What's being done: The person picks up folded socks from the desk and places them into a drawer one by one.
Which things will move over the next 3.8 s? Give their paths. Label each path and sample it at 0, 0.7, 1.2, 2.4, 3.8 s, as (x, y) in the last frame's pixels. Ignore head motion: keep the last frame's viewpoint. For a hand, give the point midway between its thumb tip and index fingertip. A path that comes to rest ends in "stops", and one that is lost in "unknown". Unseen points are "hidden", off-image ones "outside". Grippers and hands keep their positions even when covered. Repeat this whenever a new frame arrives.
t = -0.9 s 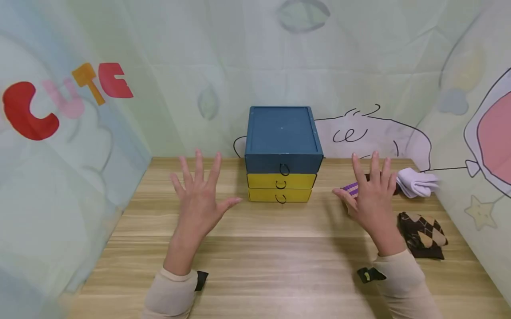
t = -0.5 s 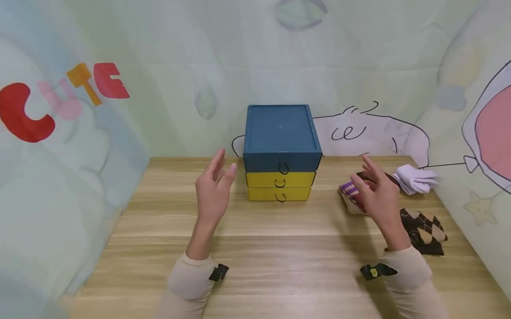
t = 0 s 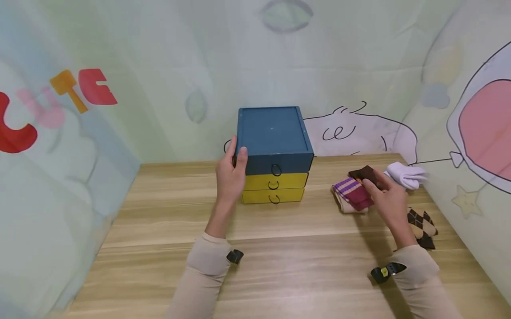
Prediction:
blue drawer: (277, 164) (277, 164) (277, 164) (278, 176) (280, 206)
right hand: (358, 173) (303, 179) (270, 171) (266, 189) (306, 219)

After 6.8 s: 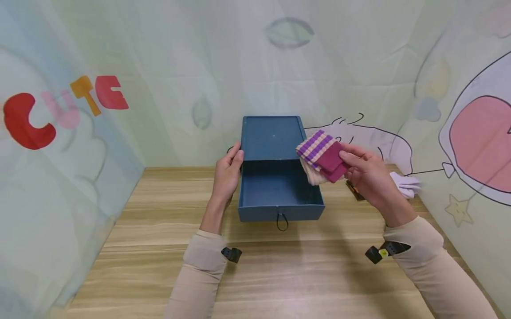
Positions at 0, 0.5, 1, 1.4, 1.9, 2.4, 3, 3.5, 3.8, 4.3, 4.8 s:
purple striped folded socks: (322, 157) (281, 174) (270, 184) (265, 187) (262, 191) stops
brown argyle folded socks: (413, 231) (413, 231) (413, 231) (413, 231) (413, 231) (413, 231) (413, 231) (419, 240) (421, 244) (416, 241) hidden
right hand: (326, 150) (285, 161) (269, 174) (269, 179) (274, 179) (347, 156) (401, 214) unknown

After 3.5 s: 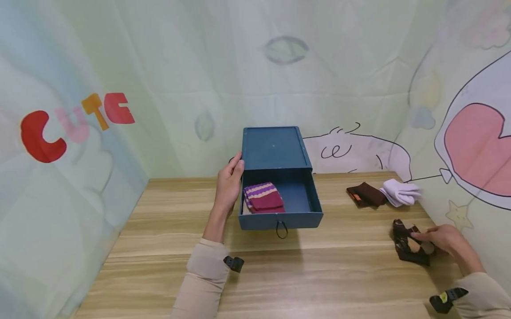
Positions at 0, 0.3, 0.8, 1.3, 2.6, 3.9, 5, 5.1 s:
brown argyle folded socks: (407, 238) (410, 242) (408, 242) hidden (301, 185) (293, 196) (292, 192) (292, 192)

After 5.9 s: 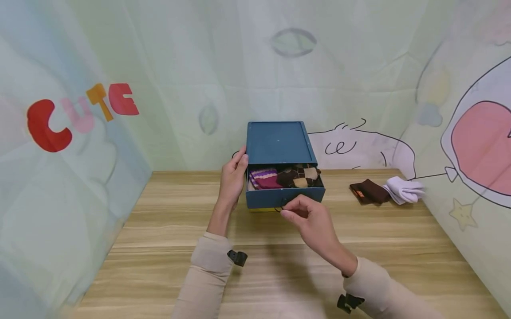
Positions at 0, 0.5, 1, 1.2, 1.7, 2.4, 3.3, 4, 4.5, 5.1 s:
blue drawer: (285, 197) (281, 175) stops
yellow drawer: hidden (273, 190) (273, 190) (273, 190) (273, 190) (277, 196) (282, 221) stops
right hand: (272, 211) (269, 189) (269, 184) (276, 188) (272, 194) (270, 198) (273, 234) (344, 203) (369, 179) (360, 191)

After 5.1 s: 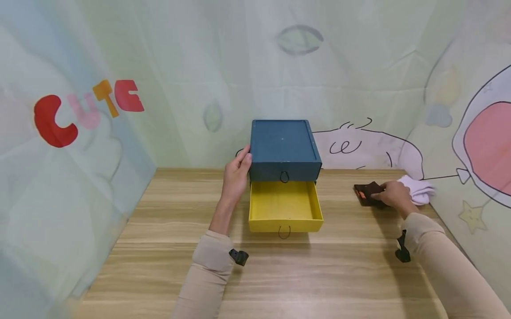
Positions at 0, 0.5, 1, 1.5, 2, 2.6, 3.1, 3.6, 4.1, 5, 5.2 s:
dark brown folded socks: (370, 194) (372, 198) (366, 202) (360, 202) (355, 184) (291, 194) (287, 202) (285, 202) stops
right hand: (365, 191) (365, 190) (359, 194) (355, 194) (350, 177) (288, 183) (284, 194) (281, 195) (288, 192) (276, 231) (274, 229)

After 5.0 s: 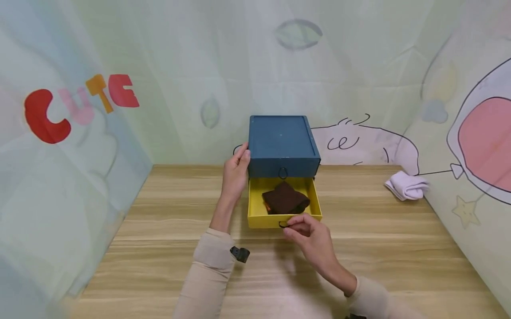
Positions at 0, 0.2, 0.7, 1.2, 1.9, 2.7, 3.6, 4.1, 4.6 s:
yellow drawer: (283, 220) (283, 220) (282, 197) (281, 185) stops
yellow drawer: hidden hidden hidden (276, 200) (276, 200) (275, 200) (281, 233) stops
right hand: (276, 228) (274, 225) (271, 206) (269, 193) (279, 201) (269, 202) (273, 244) (337, 204) (403, 186)

